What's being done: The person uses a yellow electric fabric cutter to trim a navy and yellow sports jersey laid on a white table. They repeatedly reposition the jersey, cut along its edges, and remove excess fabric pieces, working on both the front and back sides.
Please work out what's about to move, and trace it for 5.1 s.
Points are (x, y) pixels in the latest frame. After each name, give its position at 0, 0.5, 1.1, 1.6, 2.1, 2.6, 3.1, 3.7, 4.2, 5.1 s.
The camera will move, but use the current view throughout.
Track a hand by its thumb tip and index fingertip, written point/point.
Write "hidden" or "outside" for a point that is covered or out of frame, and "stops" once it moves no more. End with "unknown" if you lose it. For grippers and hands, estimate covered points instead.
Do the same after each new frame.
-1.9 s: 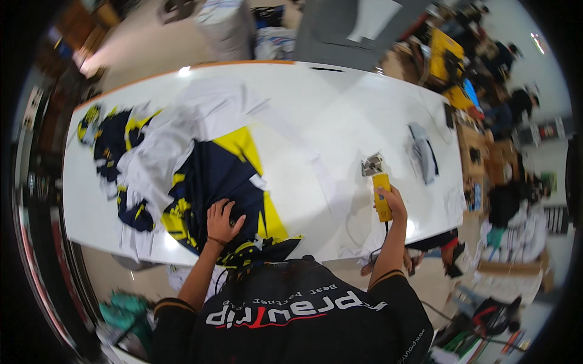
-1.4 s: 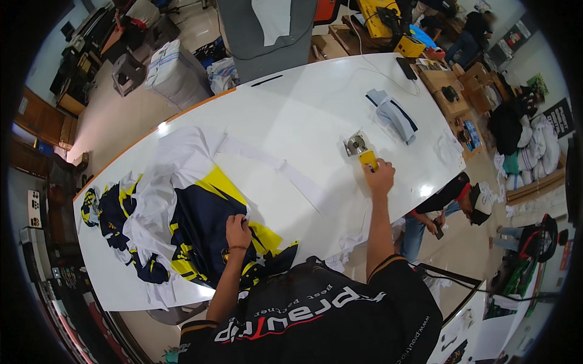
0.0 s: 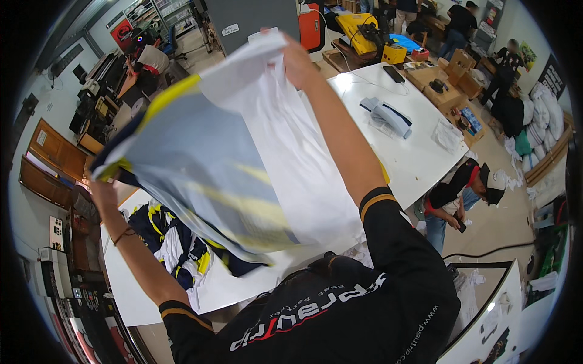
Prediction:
yellow electric fabric cutter: (384, 173) (384, 173) (384, 173) (372, 159) (351, 203) (375, 208) (350, 260) (342, 256) (329, 247) (301, 229)
navy and yellow jersey: (214, 164) (190, 207) (219, 213) (218, 217) (221, 217) (236, 226) stops
large white excess fabric piece: (291, 155) (293, 139) (301, 173) (299, 173) (299, 173) (311, 183) (295, 181) stops
left hand: (110, 173)/(104, 167) (125, 289)/(125, 274) (222, 296)/(220, 286) (243, 274)/(226, 266) (250, 281)/(224, 276) (278, 291)/(270, 294) (269, 268)/(245, 253) unknown
right hand: (275, 48)/(263, 35) (372, 142)/(358, 127) (359, 184)/(359, 171) (369, 164)/(376, 168) (350, 212)/(359, 206) (374, 222)/(387, 211) (360, 276)/(363, 253) (352, 269)/(354, 244) (341, 262)/(341, 236) (311, 242)/(316, 221)

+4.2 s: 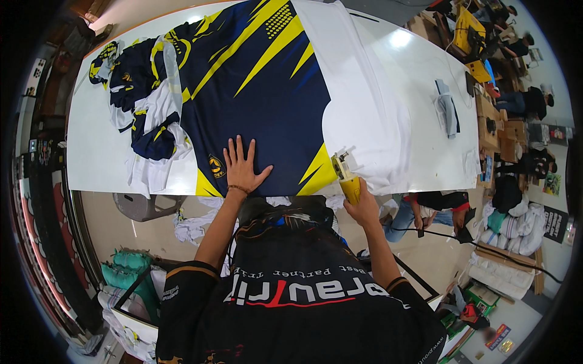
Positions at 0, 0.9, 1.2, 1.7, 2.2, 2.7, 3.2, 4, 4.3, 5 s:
yellow electric fabric cutter: (348, 182) (299, 138) (277, 122) (274, 105) (313, 111) (360, 158) (358, 162) (334, 126) (319, 93) (288, 24)
left hand: (270, 166)/(252, 139) (273, 167)/(255, 140) (272, 168)/(255, 142) (274, 174)/(261, 145) (269, 167)/(256, 141) (259, 203)/(249, 187) (284, 183)/(287, 148) (288, 185)/(286, 149) unknown
right hand: (346, 201)/(360, 177) (332, 166)/(348, 149) (327, 153)/(346, 141) (325, 126)/(346, 129) (350, 134)/(358, 131) (347, 180)/(355, 171) (346, 190)/(359, 177) (342, 165)/(355, 151) (336, 142)/(350, 129) (319, 83)/(333, 70)

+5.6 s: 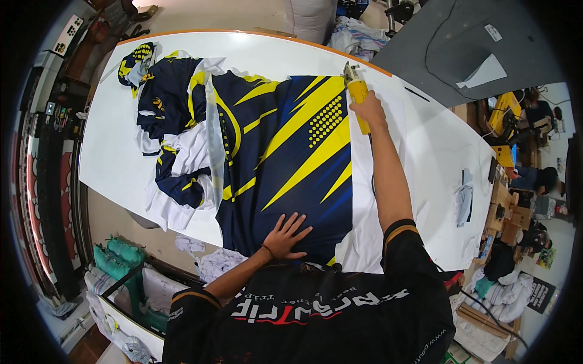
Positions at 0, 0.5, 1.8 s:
yellow electric fabric cutter: (357, 92) (370, 138) (417, 209)
large white excess fabric piece: (405, 164) (398, 185) hidden
left hand: (305, 255)/(311, 228) (303, 251)/(308, 225) (276, 205)/(268, 187)
right hand: (350, 107)/(368, 96) (363, 150)/(376, 143) (410, 215)/(415, 217)

